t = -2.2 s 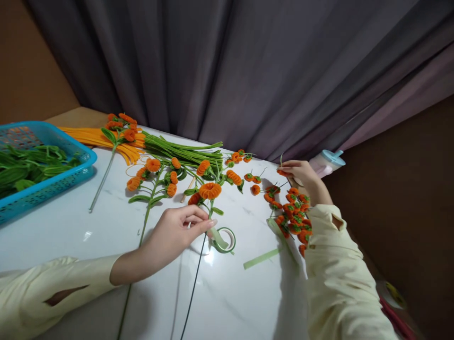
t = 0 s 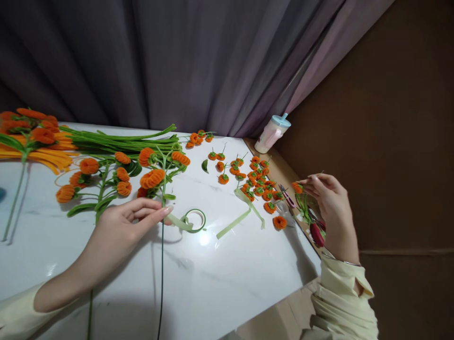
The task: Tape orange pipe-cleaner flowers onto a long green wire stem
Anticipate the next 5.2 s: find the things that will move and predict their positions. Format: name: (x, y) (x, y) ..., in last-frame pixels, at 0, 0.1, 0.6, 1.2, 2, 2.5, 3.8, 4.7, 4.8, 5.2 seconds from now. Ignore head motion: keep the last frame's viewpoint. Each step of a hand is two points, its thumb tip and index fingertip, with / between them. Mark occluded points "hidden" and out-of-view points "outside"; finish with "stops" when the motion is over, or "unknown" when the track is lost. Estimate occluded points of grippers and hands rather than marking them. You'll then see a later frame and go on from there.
orange pipe-cleaner flower: (298, 188) (306, 194) (299, 197) (288, 200) (212, 213) (205, 218) hidden (197, 197) (199, 197) (214, 177)
right hand: (310, 177)/(312, 178) (315, 176)/(316, 179) (295, 199)/(298, 200) (303, 191)/(303, 182) (196, 196)/(192, 200) (195, 206)/(185, 212) (186, 204)/(174, 216) (187, 213)/(185, 200) (188, 209)/(183, 199) (204, 187)/(193, 193)

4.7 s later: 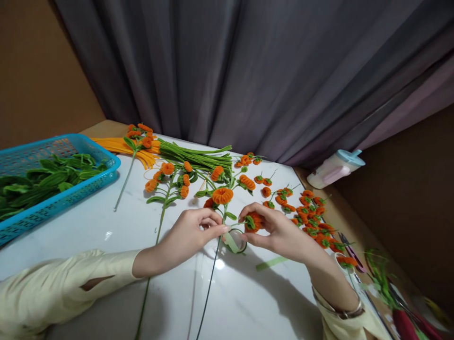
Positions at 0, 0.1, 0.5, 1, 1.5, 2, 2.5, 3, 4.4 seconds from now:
orange pipe-cleaner flower: (253, 222) (258, 223) (285, 210) (252, 213) (248, 210) (270, 219) (258, 212) (253, 218) (247, 213)
right hand: (241, 235)/(241, 221) (247, 232)/(241, 220) (272, 217)/(259, 219) (232, 209)/(227, 219) (230, 210)/(231, 216) (266, 228)/(259, 224) (256, 221)/(253, 220) (251, 227)/(242, 222) (239, 223)/(243, 203)

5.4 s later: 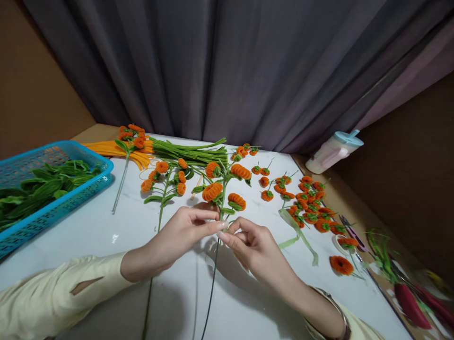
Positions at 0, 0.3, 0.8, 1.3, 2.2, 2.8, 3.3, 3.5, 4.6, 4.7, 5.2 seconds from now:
long green wire stem with orange flowers: (221, 218) (220, 219) (219, 218) (224, 223) (226, 232) (225, 232) (223, 239) (223, 235) (220, 233) (218, 227) (218, 228)
orange pipe-cleaner flower: (236, 201) (234, 199) (232, 199) (238, 207) (241, 219) (240, 218) (238, 226) (237, 219) (211, 218) (200, 210) (209, 204)
left hand: (227, 222)/(217, 237) (228, 222)/(221, 239) (229, 219)/(225, 227) (235, 235)/(217, 241) (230, 241)/(237, 232) (239, 236)/(227, 248) (228, 249)/(217, 249) (230, 244)/(225, 246) (229, 237)/(217, 251) (227, 229)/(224, 233) (231, 231)/(228, 247)
right hand: (218, 232)/(228, 243) (221, 231)/(217, 243) (217, 231)/(216, 245) (223, 248)/(229, 258) (222, 255)/(233, 266) (224, 248)/(216, 267) (212, 270)/(210, 266) (217, 260)/(214, 257) (218, 242)/(214, 252) (214, 238)/(211, 247) (214, 248)/(206, 259)

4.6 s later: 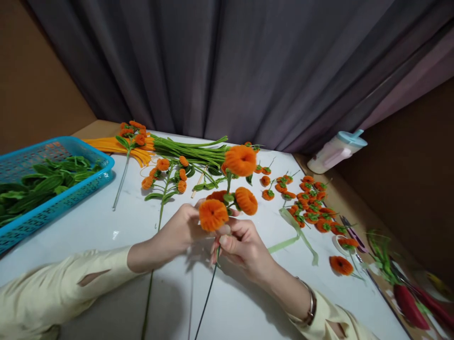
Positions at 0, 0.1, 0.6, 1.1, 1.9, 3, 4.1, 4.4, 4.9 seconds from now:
long green wire stem with orange flowers: (222, 230) (220, 224) (220, 225) (221, 222) (217, 224) (220, 223) (221, 223) (220, 225) (216, 215)
orange pipe-cleaner flower: (213, 214) (202, 206) (211, 200) (214, 196) (234, 203) (225, 197) (196, 213) (191, 220) (195, 203)
left hand: (231, 234)/(218, 247) (228, 226)/(225, 230) (233, 228)/(229, 244) (232, 228)/(213, 251) (226, 219)/(223, 240) (221, 219)/(233, 226) (207, 221)/(203, 209) (198, 224)/(205, 223) (204, 215)/(201, 196)
right hand: (219, 238)/(215, 249) (216, 235)/(212, 243) (215, 244)/(207, 256) (216, 235)/(215, 250) (213, 229)/(209, 251) (211, 231)/(206, 250) (213, 230)/(211, 251) (212, 230)/(210, 251) (208, 222)/(206, 244)

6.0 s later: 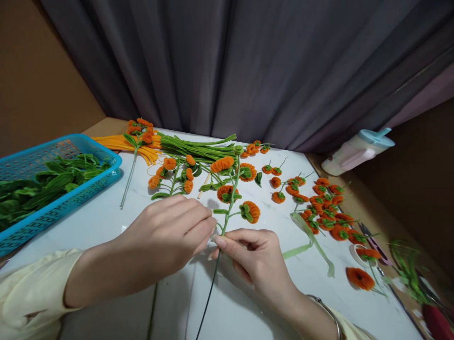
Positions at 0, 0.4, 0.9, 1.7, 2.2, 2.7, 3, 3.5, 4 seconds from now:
long green wire stem with orange flowers: (225, 228) (223, 228) (222, 230) (224, 230) (226, 229) (229, 221) (231, 220) (231, 218) (236, 215)
roll of green floral tape: hidden hidden hidden hidden hidden (228, 247) (229, 247) (235, 252) (241, 251)
orange pipe-cleaner flower: hidden hidden hidden (197, 230) (198, 237) (207, 226) (207, 222) (205, 216) (208, 211)
left hand: (213, 228)/(210, 229) (213, 232)/(212, 231) (215, 233)/(214, 231) (202, 243)/(211, 208) (205, 266)/(205, 231) (190, 293)/(172, 288) (214, 290)/(190, 305) (223, 292)/(207, 312) (223, 284)/(209, 292)
right hand: (215, 235)/(213, 258) (213, 237)/(211, 259) (210, 239)/(210, 259) (217, 241)/(210, 263) (218, 240)/(214, 264) (218, 230)/(218, 257) (219, 230)/(218, 251) (222, 227)/(220, 251) (226, 224)/(223, 246)

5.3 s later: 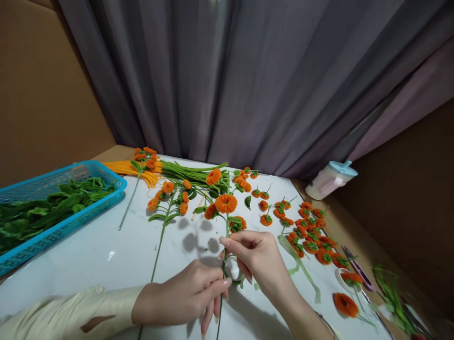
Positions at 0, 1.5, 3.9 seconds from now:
long green wire stem with orange flowers: (227, 240) (219, 236) (217, 229)
roll of green floral tape: (235, 268) (223, 263) (213, 254)
orange pipe-cleaner flower: (226, 203) (212, 210) (213, 209)
left hand: (232, 279)/(222, 305) (223, 222)/(216, 216) (157, 213)/(159, 202)
right hand: (222, 235)/(225, 256) (212, 240)/(214, 258) (209, 233)/(211, 252)

